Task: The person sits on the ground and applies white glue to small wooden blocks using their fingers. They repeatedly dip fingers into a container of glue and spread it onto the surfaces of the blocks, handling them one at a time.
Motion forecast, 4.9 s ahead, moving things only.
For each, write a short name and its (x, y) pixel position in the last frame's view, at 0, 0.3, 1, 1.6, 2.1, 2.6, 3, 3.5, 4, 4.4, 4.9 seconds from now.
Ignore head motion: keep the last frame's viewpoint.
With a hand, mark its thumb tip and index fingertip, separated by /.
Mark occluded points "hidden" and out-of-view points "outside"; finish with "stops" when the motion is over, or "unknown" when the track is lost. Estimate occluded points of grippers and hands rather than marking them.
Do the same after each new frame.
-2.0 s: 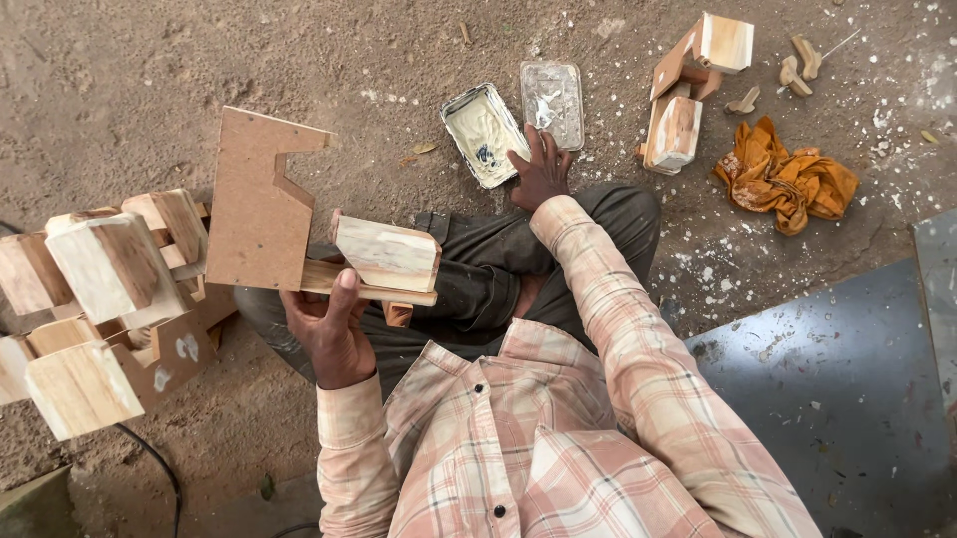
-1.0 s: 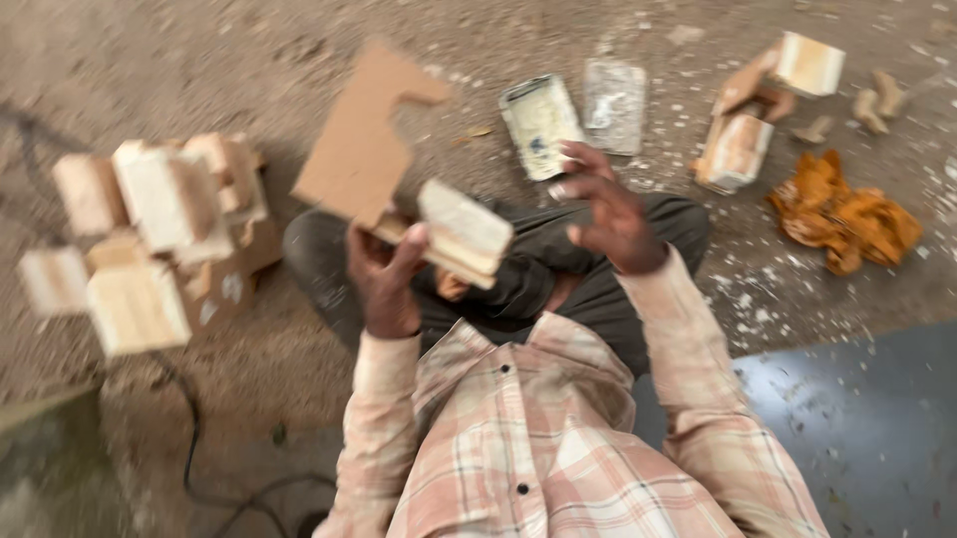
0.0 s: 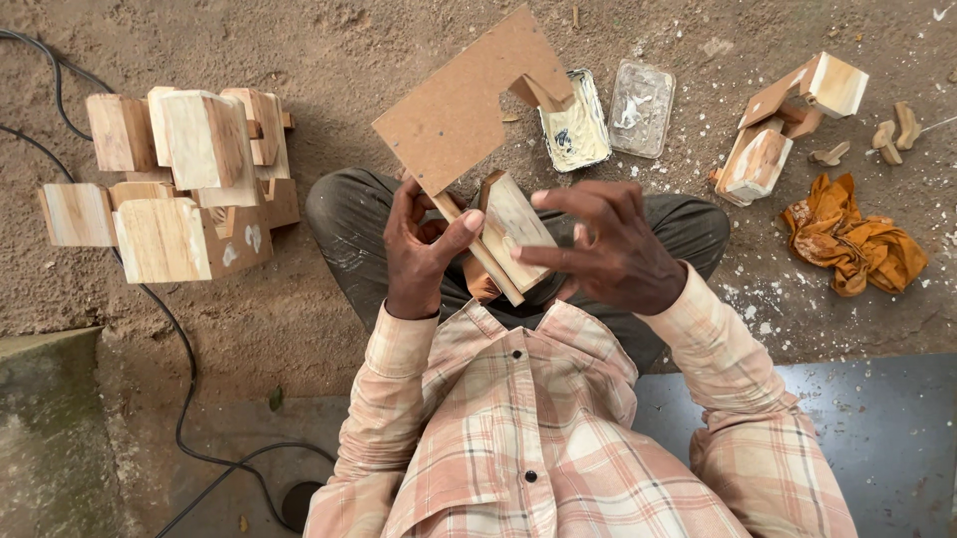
wooden toy truck body: (471, 167) (486, 167) (513, 141) (497, 107) (591, 56) (512, 143) (503, 140) (457, 138) (473, 158) (469, 163) (505, 150)
left hand: (474, 221)/(438, 171) (480, 219)/(447, 168) (502, 189)/(469, 140) (486, 151)/(457, 106) (582, 104)/(538, 56) (498, 191)/(466, 130) (491, 190)/(462, 134) (449, 191)/(427, 145) (467, 200)/(444, 161) (466, 203)/(442, 167) (498, 190)/(472, 154)
right hand: (565, 242)/(512, 247) (527, 278)/(500, 230) (547, 261)/(517, 204) (528, 207)/(504, 143) (635, 183)/(611, 123) (576, 250)/(539, 236) (560, 298)/(539, 281) (650, 144)/(634, 111) (616, 155)/(595, 122) (614, 163)/(592, 139) (632, 196)/(617, 188)

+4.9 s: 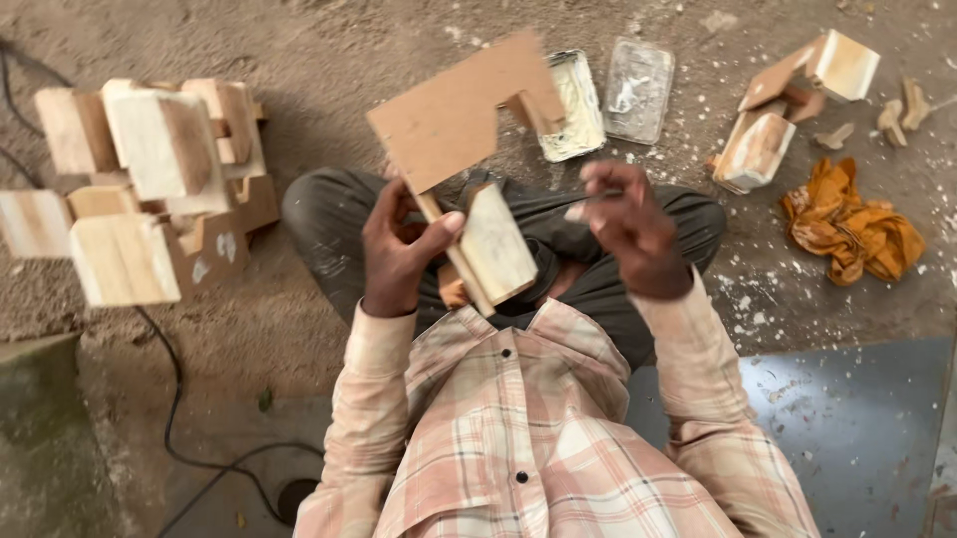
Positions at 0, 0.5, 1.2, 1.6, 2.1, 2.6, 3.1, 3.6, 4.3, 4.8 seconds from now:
wooden toy truck body: (461, 176) (472, 172) (481, 174) (485, 180) (484, 179) (497, 182) (504, 188) (495, 182) (474, 174) (432, 145)
left hand: (452, 220)/(428, 178) (463, 219)/(436, 167) (471, 219)/(443, 164) (472, 221)/(446, 165) (471, 220)/(447, 166) (479, 225)/(457, 163) (483, 230)/(465, 169) (478, 228)/(461, 168) (458, 220)/(442, 170) (405, 183)/(432, 168)
right hand: (595, 222)/(577, 217) (557, 238)/(506, 257) (537, 265)/(511, 267) (530, 257)/(499, 264) (543, 289)/(517, 294) (526, 270)/(504, 226) (534, 257)/(517, 230) (533, 241)/(511, 227) (529, 286)/(497, 291) (568, 245)/(518, 251)

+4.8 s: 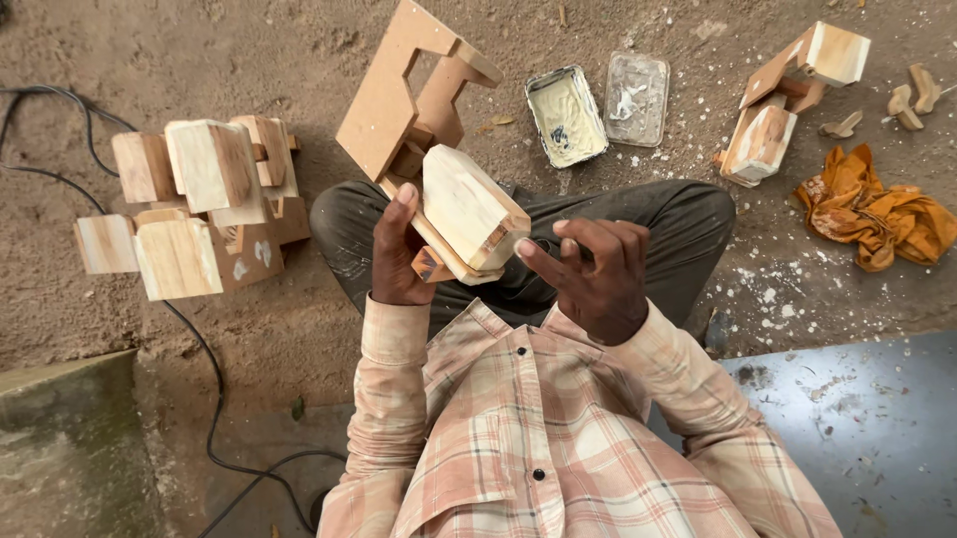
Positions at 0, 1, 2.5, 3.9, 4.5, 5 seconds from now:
wooden toy truck body: (428, 157) (407, 158) (419, 155) (430, 145) stops
left hand: (403, 195)/(431, 181) (384, 210)/(416, 189) (403, 201)/(424, 183) (417, 196)/(438, 190) stops
right hand: (571, 242)/(518, 249) (614, 162)/(602, 133) (586, 219)/(589, 163) (578, 200)/(544, 189) (571, 216)/(533, 215) (566, 217)/(510, 232)

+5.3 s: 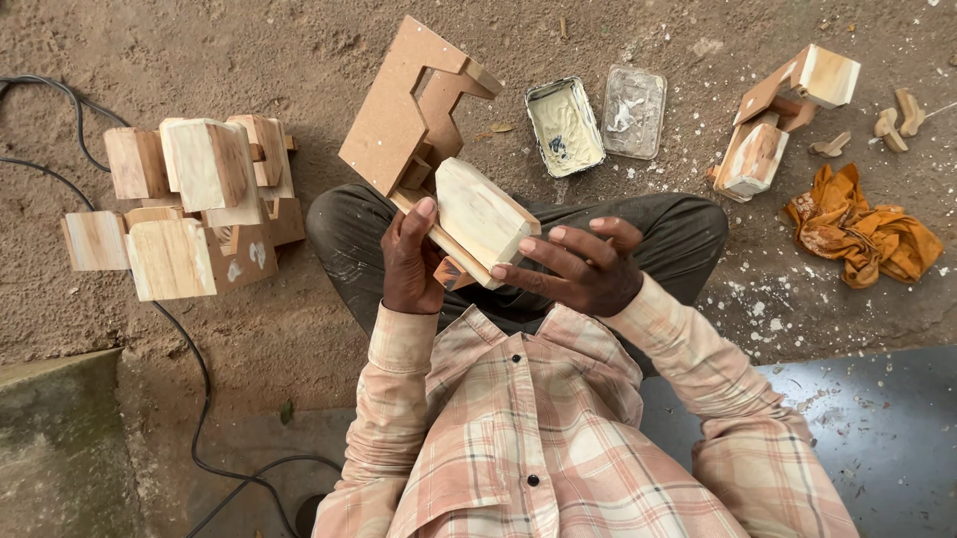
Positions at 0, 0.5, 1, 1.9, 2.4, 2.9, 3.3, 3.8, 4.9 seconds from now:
wooden toy truck body: (434, 158) (437, 157) (439, 159) (366, 181) (319, 220) (322, 236) (323, 237) (330, 251) (313, 257)
left hand: (423, 205)/(437, 200) (424, 205)/(440, 196) (426, 206)/(439, 196) (370, 222)/(407, 187) (344, 226)/(375, 185) (352, 231)/(368, 190) (356, 227)/(363, 185) (377, 215)/(381, 169) (376, 238)/(373, 187)
right hand: (518, 276)/(495, 269) (517, 277)/(501, 265) (511, 273)/(486, 255) (580, 212)/(572, 185) (589, 177)/(582, 151) (579, 175)/(582, 152) (583, 172)/(578, 150) (545, 280)/(540, 234) (498, 315)/(482, 289)

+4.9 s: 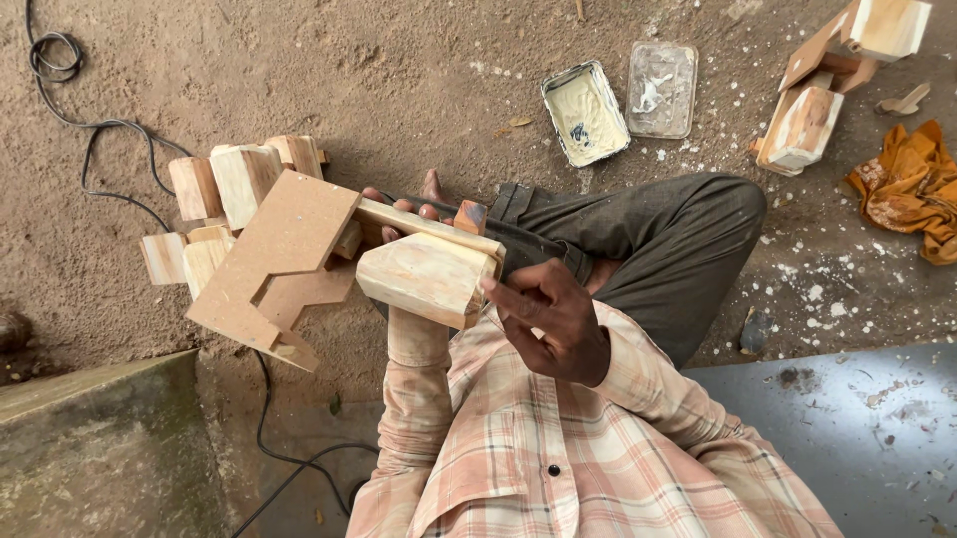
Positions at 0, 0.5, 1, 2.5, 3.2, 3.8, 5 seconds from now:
wooden toy truck body: (338, 262) (339, 261) (345, 262) (330, 256) (329, 262) (332, 260) (353, 249)
left hand: (393, 240)/(389, 192) (396, 241)/(387, 194) (399, 236)/(388, 192) (378, 223)/(361, 187) (371, 231)/(354, 197) (374, 229)/(355, 193) (390, 227)/(411, 187)
right hand: (510, 310)/(487, 286) (505, 314)/(487, 290) (509, 298)/(506, 265) (614, 159)/(612, 133) (602, 149)/(600, 123) (615, 129)/(608, 110) (519, 247)/(496, 240)

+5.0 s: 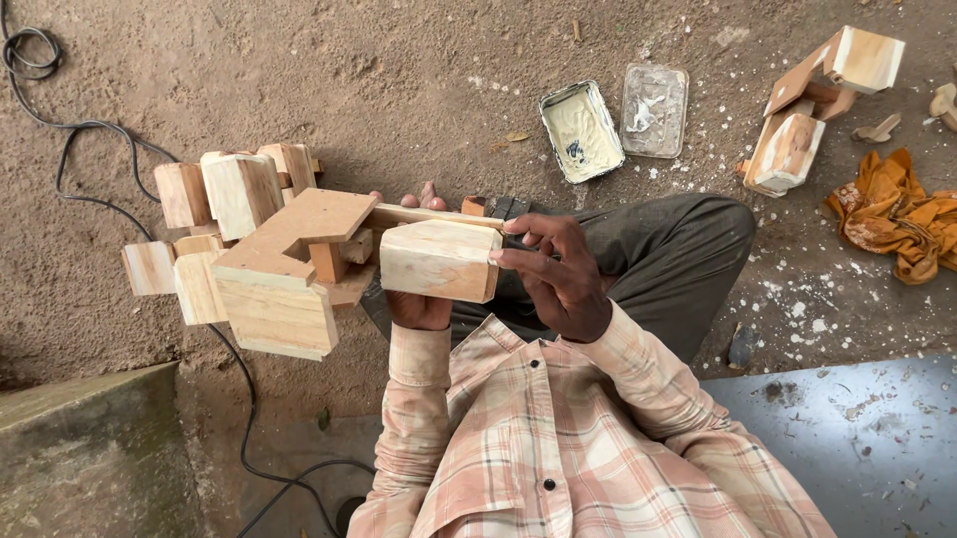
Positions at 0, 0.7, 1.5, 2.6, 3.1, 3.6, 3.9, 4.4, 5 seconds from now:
wooden toy truck body: (350, 263) (354, 254) (359, 246) (367, 241) stops
left hand: (388, 241)/(409, 200) (392, 249)/(380, 194) (387, 249)/(402, 195) (395, 234)/(418, 194) (396, 236)/(419, 195) (399, 237)/(422, 197) stops
right hand: (520, 264)/(500, 257) (526, 270)/(499, 271) (520, 273)/(485, 287) (530, 244)/(492, 244) (556, 238)/(505, 243) (537, 227)/(504, 220) (540, 227)/(506, 219) (520, 273)/(489, 286) (526, 283)/(489, 294)

